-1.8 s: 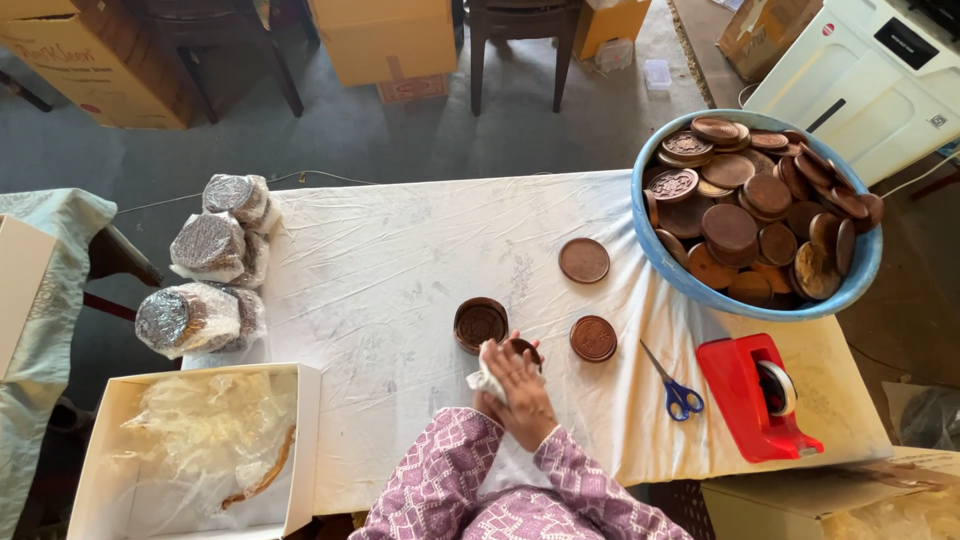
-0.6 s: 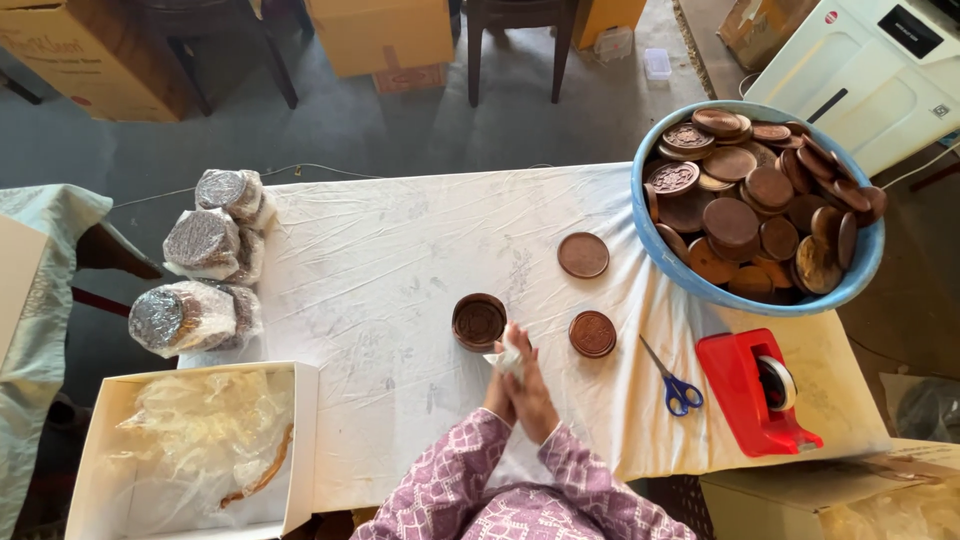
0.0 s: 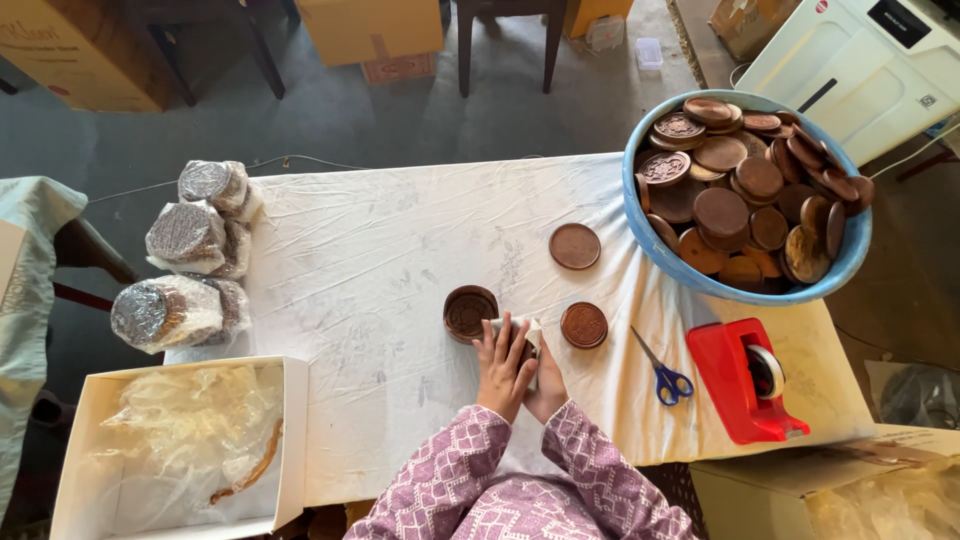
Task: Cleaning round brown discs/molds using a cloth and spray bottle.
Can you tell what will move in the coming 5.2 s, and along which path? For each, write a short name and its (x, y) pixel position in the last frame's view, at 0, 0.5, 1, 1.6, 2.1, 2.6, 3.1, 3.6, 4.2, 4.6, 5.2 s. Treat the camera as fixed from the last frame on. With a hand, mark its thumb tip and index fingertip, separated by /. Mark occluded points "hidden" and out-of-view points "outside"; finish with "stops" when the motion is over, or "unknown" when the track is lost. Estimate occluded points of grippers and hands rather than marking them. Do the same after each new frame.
white cloth: (523, 330) (539, 359) (486, 366) (526, 349) (540, 365) (536, 355) (526, 335) (532, 327) (613, 328) (616, 316) (554, 336)
round brown carved disc: (523, 353) (508, 353) hidden hidden (511, 367) (506, 358) (493, 328) (474, 309) stops
round brown carved disc: (583, 324) (583, 324) (583, 324) (583, 324) (583, 324) (583, 324) (583, 324) (583, 324) (583, 324) (583, 324) (522, 340)
left hand: (529, 358)/(522, 321) (485, 337)/(470, 318) (462, 341)/(511, 327) (521, 361)/(512, 321) (525, 400)/(489, 338) (516, 391)/(486, 332) (488, 361)/(476, 336) (475, 352)/(445, 317) (494, 353)/(482, 315) (479, 349)/(468, 318) (465, 347)/(481, 331)
right hand: (545, 336)/(515, 328) (538, 342)/(530, 344) (485, 378)/(493, 335) (527, 356)/(514, 349) (534, 360)/(533, 355) (533, 346)/(534, 343) (523, 322)/(520, 324) (525, 322)/(531, 316) (609, 321)/(618, 318) (609, 311)/(626, 307) (544, 350)/(557, 300)

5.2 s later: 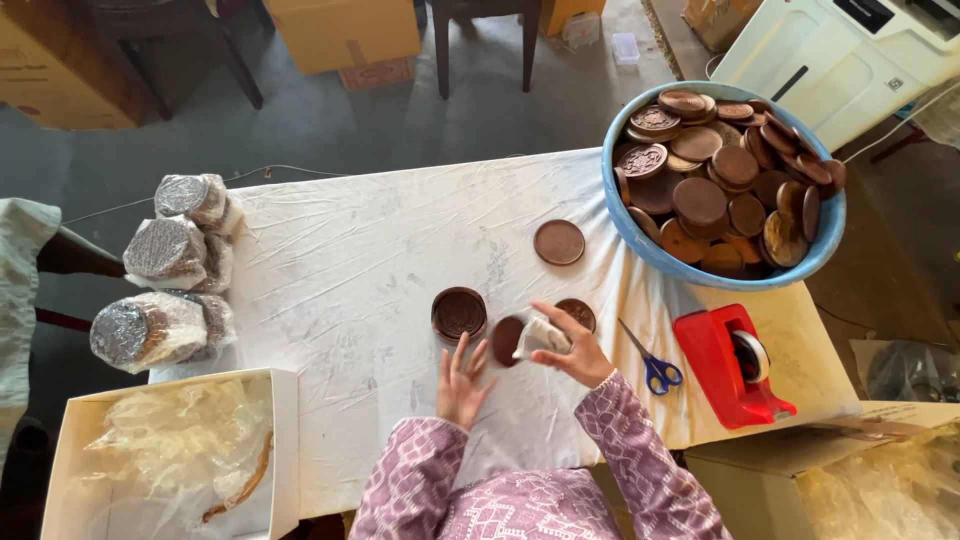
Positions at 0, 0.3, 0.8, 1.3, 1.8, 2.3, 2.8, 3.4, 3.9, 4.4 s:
white cloth: (540, 336) (533, 310) (472, 373) (473, 380) (462, 380) (455, 373) (457, 369) (466, 373) (462, 382) (459, 364)
round brown carved disc: (509, 341) (461, 339) (469, 344) (476, 349) (495, 352) (493, 352) (499, 355) (489, 347) (480, 347) (498, 348)
left hand: (452, 351)/(468, 333) (440, 336)/(469, 316) (446, 343)/(480, 320) (447, 331)/(482, 313) (467, 337)/(500, 319) (468, 334)/(501, 318) (470, 343)/(504, 327) (460, 336)/(497, 318) (456, 333)/(484, 317) (474, 335)/(501, 322)
right hand: (530, 350)/(542, 300) (535, 317)/(531, 298) (474, 404)/(469, 354) (471, 417)/(469, 363) (467, 407)/(468, 352) (462, 399)/(461, 347) (460, 396)/(458, 346) (471, 396)/(469, 347) (464, 406)/(462, 354) (467, 392)/(468, 342)

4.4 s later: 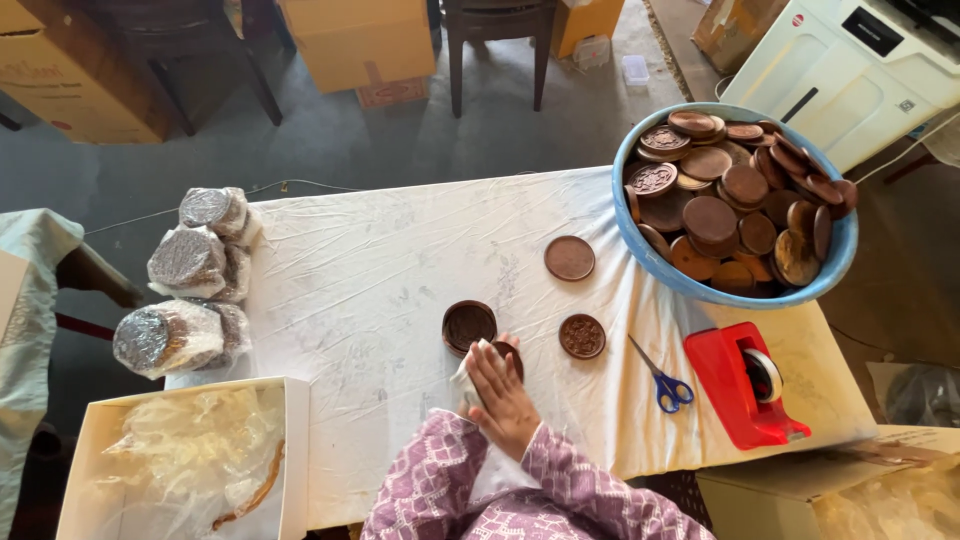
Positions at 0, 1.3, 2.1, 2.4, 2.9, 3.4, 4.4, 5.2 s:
white cloth: (466, 375) (506, 358) (531, 360) (492, 372) (479, 371) (502, 345) (496, 362) (484, 373)
round brown carved disc: (504, 361) hidden (505, 393) (511, 387) (522, 378) hidden hidden (502, 355)
left hand: (481, 349)/(507, 336) (490, 347)/(503, 326) (481, 351)/(504, 340) (478, 353)/(516, 339) (475, 361)/(514, 341) (526, 366)/(508, 325) (483, 351)/(512, 338) (453, 344)/(495, 326)
right hand: (474, 403)/(475, 354) (518, 369)/(511, 336) (518, 368)/(523, 358) (487, 400)/(486, 357) (479, 420)/(477, 363) (544, 345)/(509, 340) (493, 377)/(497, 338) (495, 407)/(492, 355)

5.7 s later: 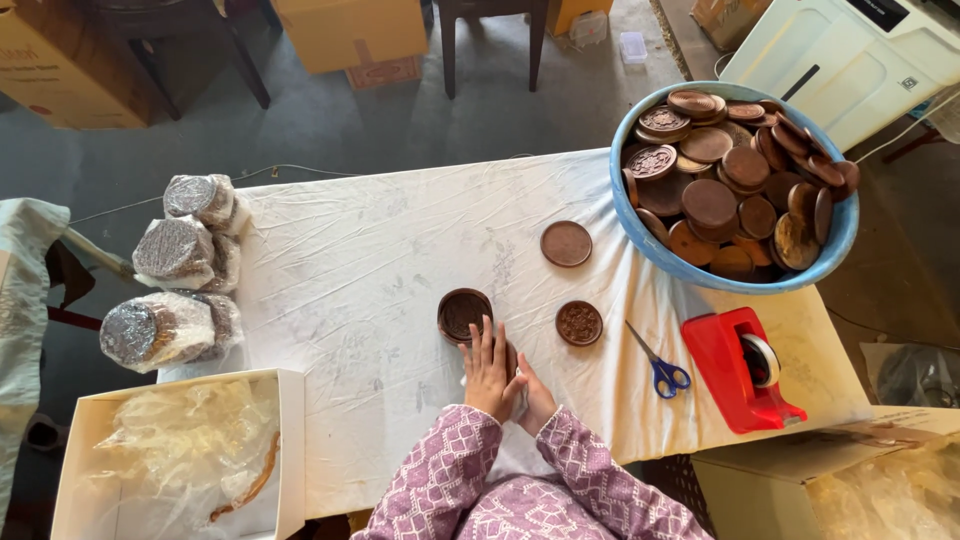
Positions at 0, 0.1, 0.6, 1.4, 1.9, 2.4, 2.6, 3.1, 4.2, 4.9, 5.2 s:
white cloth: (502, 371) (506, 372) (523, 378) (541, 379) (539, 381) (545, 373) (577, 334) (573, 318) (481, 349) (518, 355) (530, 350)
round brown carved disc: (506, 360) (506, 373) (494, 391) (461, 317) (465, 312) stops
round brown carved disc: (579, 322) (579, 322) (579, 322) (579, 322) (579, 322) (579, 322) (579, 322) (570, 327) hidden (505, 351) (504, 364)
left hand: (529, 373)/(494, 322) (530, 386)/(497, 334) (517, 397)/(490, 358) (450, 338)/(445, 327) (466, 345)/(456, 325) (493, 356)/(477, 327) (488, 363)/(477, 336) (479, 377)/(473, 358) (467, 339)/(503, 322) (515, 343)/(493, 309) (507, 352)/(489, 314)
right hand: (524, 353)/(498, 348) (519, 365)/(501, 366) (518, 384)/(518, 380) (541, 376)/(543, 370) (539, 377)/(542, 373) (547, 370)/(551, 363) (569, 340)/(581, 328) (559, 339)/(580, 300) (480, 377)/(480, 333) (535, 341)/(502, 335) (525, 352)/(514, 344)

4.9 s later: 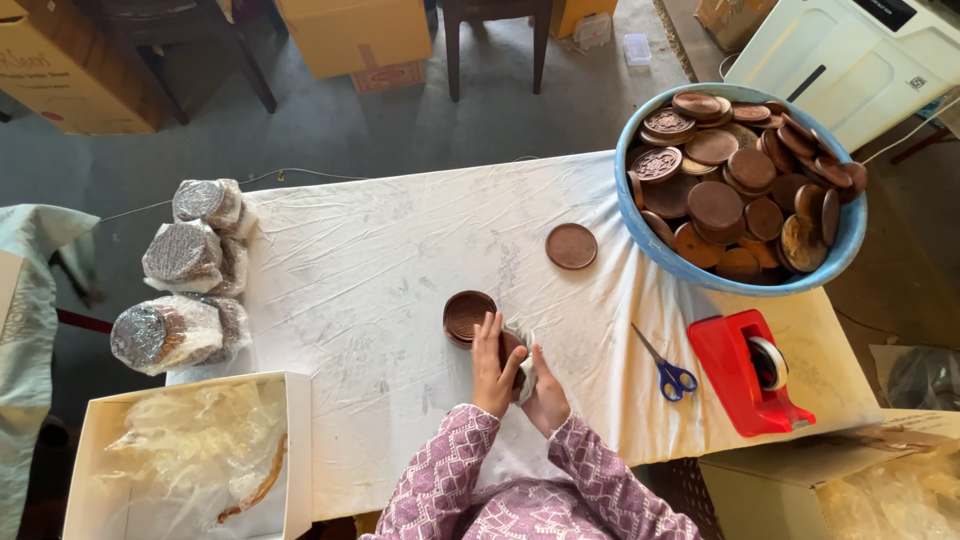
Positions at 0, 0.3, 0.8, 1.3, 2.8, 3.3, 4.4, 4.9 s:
white cloth: (523, 360) (536, 355) (489, 362) (486, 356) (534, 318) (508, 344) (486, 376) (491, 380)
round brown carved disc: (510, 357) (510, 370) (527, 361) (536, 361) (503, 337) (514, 335) (493, 364) (495, 357)
left hand: (521, 349)/(498, 314) (513, 357)/(494, 320) (474, 343)/(512, 330) (487, 344)/(519, 324) (453, 338)/(490, 319) (471, 339)/(509, 322) (461, 343)/(495, 323) (462, 335)/(499, 317)
right hand: (540, 347)/(507, 340) (530, 357)/(520, 349) (492, 379)/(498, 337) (502, 381)/(498, 329) (539, 333)/(541, 320) (512, 370)/(514, 327) (487, 396)/(481, 359) (493, 401)/(488, 359)

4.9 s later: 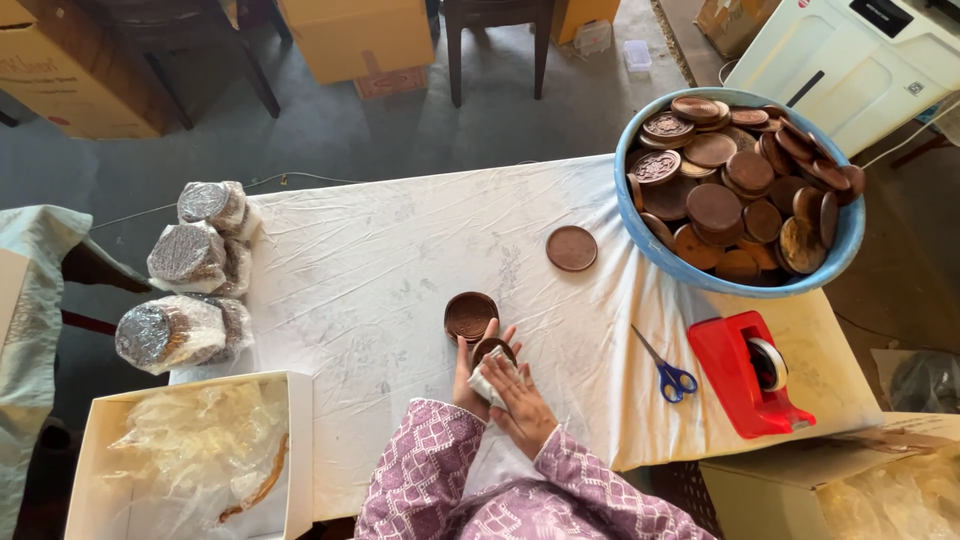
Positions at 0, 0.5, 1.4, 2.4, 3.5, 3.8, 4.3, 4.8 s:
white cloth: (487, 381) (516, 348) (496, 366) (487, 355) (500, 380) (492, 364) (515, 350) (537, 357)
round brown carved disc: (492, 359) hidden hidden (524, 355) (494, 357) (498, 361) (503, 369) (509, 377)
left hand: (459, 337)/(496, 319) (502, 349)/(492, 317) (468, 334)/(507, 321) (530, 367)/(502, 319) (461, 333)/(498, 319) (483, 342)/(511, 325) (491, 343)/(502, 318) (516, 354)/(502, 324)
right hand: (490, 402)/(485, 360) (525, 358)/(509, 346) (495, 388)/(495, 345) (537, 342)/(506, 334) (500, 398)/(497, 356) (499, 385)/(495, 344) (524, 352)/(512, 328) (530, 361)/(524, 357)

